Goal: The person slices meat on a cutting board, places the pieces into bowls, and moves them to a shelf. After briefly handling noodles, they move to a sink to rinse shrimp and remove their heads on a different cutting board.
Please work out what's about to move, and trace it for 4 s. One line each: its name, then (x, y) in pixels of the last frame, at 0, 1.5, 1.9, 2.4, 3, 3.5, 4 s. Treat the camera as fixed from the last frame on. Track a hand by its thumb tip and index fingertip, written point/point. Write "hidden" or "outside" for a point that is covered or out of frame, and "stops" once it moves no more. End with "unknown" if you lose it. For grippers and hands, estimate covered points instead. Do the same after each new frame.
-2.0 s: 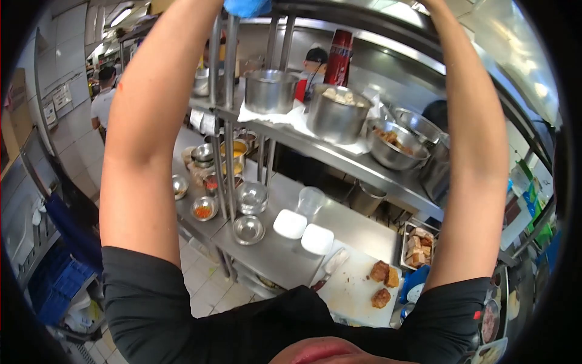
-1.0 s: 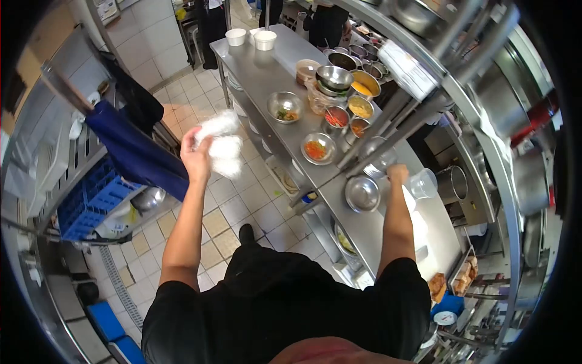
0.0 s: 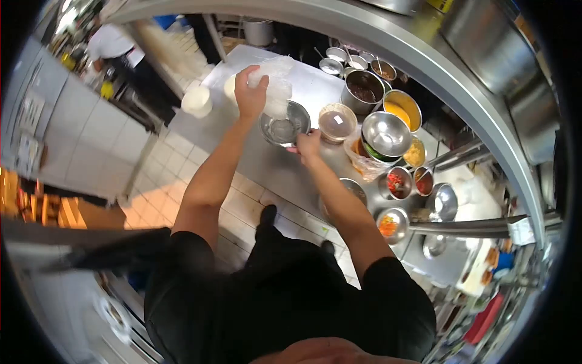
left hand: (267, 80)/(258, 69) (353, 329)/(354, 323) outside outside outside outside outside
right hand: (299, 137)/(309, 131) outside outside outside outside outside outside

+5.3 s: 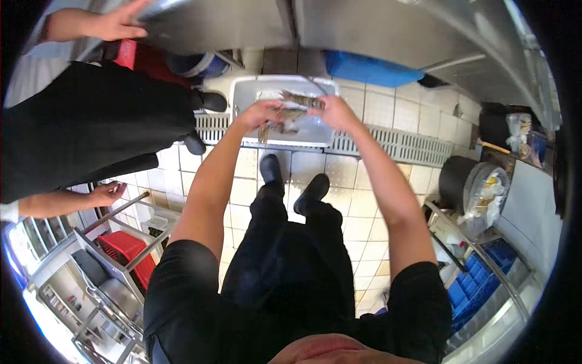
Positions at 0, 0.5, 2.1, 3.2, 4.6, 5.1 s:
steel cleaver: hidden hidden hidden hidden (103, 306) (114, 321)
raw grey shrimp: (266, 130) (203, 211) (82, 202) hidden (97, 288) (97, 288)
raw grey shrimp: (289, 114) (199, 194) (76, 203) (93, 328) (91, 285) (91, 285)
raw dark shrimp: (303, 100) (419, 226) hidden (76, 224) (88, 274) (88, 274)
left hand: (279, 120)/(284, 110) (187, 212)/(188, 203) (68, 211)/(70, 211) (103, 343)/(104, 343) (109, 311)/(108, 311) (119, 324)/(120, 325)
right hand: (310, 112)/(318, 107) (407, 230)/(412, 237) (73, 156)/(76, 152) (70, 235)/(68, 230) (99, 300)/(94, 295) (101, 311)/(101, 310)

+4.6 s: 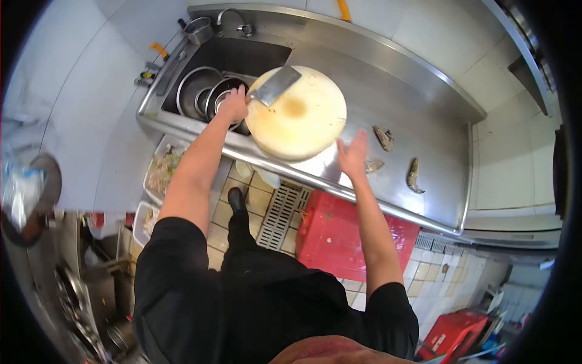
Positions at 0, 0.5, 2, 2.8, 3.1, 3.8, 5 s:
steel cleaver: (276, 86) (185, 71) (230, 68) (265, 104) (238, 71) (252, 125) (245, 103)
raw grey shrimp: (373, 167) (373, 167) (292, 120) (289, 126) (290, 127) (281, 126) (279, 126)
left hand: (245, 104)/(240, 89) (171, 95)/(168, 100) (213, 87)/(209, 89) (238, 113)/(234, 110) (222, 86)/(218, 86) (235, 134)/(236, 137) (228, 112)/(226, 114)
right hand: (338, 141)/(360, 131) (258, 52)/(256, 51) (298, 123)/(310, 117) (289, 135)/(289, 131) (287, 136)/(291, 133) (281, 125)/(286, 123) (293, 139)/(291, 131)

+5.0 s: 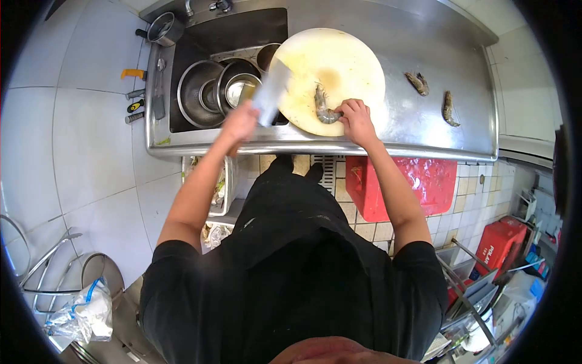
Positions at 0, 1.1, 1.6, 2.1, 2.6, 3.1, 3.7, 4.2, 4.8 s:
steel cleaver: (271, 93) (324, 115) (282, 91) (234, 55) (266, 85) (283, 116) (292, 95) (274, 103) (304, 100)
raw grey shrimp: (324, 109) (341, 111) (344, 67) (351, 66) stops
raw grey shrimp: (417, 83) (417, 83) (417, 83) (422, 108) (317, 61) (334, 128) (343, 128) (331, 104) (321, 104)
left hand: (257, 111)/(254, 112) (297, 133)/(289, 129) (268, 116)/(265, 117) (232, 78)/(227, 79) (254, 104)/(252, 107) (261, 136)/(253, 134) (273, 118)/(265, 118) (260, 120)/(256, 118) (288, 117)/(283, 118)
right hand: (343, 118)/(338, 110) (361, 125)/(362, 125) (346, 77)/(360, 70) (426, 98)/(426, 100) (330, 81)/(323, 59) (343, 139)/(341, 131) (350, 138)/(352, 131) (330, 115)/(336, 107) (319, 106)/(325, 98)

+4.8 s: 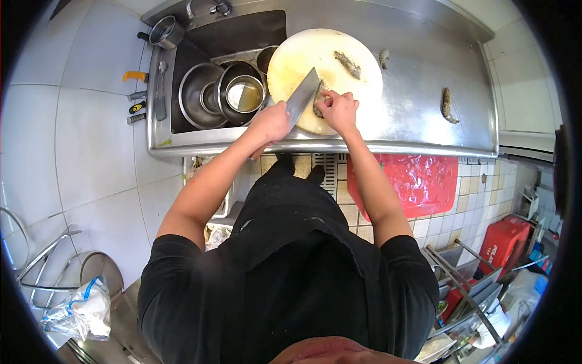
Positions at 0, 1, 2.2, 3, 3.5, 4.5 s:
steel cleaver: (302, 97) (277, 97) (273, 96) (274, 96) stops
raw grey shrimp: (319, 102) (323, 107) (325, 99) (325, 99) (325, 99) (326, 73)
left hand: (287, 114)/(282, 116) (260, 117)/(253, 114) (257, 115)/(253, 115) (256, 114)/(251, 114) (257, 112)/(252, 113) (260, 111)/(257, 112)
right hand: (318, 104)/(324, 96) (344, 118)/(345, 116) (367, 116)/(369, 105) (372, 109)/(383, 113) (380, 109)/(377, 118) (332, 75)/(330, 63)

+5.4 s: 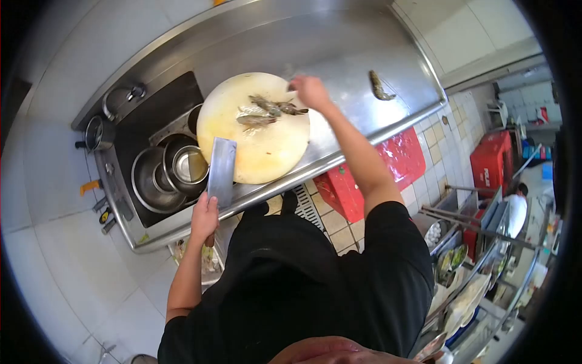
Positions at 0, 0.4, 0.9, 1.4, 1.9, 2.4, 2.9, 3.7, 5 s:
steel cleaver: (221, 173) (224, 166) (226, 163) (207, 163) (226, 164) (218, 165) (169, 157) (230, 173) (249, 162)
raw dark shrimp: (378, 86) (378, 86) (372, 90) (248, 159) (260, 167) (269, 166) (258, 155) (252, 160) (267, 167)
left hand: (214, 197)/(215, 202) (217, 190)/(217, 196) (218, 187)/(215, 186) (203, 185)/(201, 190) (214, 199)/(210, 200) (207, 184)/(204, 187) (175, 177)/(174, 180) (228, 192)/(224, 195) (239, 203)/(231, 202)
right hand: (295, 86)/(292, 87) (274, 110)/(278, 107) (371, 94)/(378, 98) (261, 161)/(258, 148) (267, 168)/(262, 165) (278, 168)/(276, 165) (264, 159)/(267, 151) (249, 160)/(253, 150) (292, 160)/(293, 160)

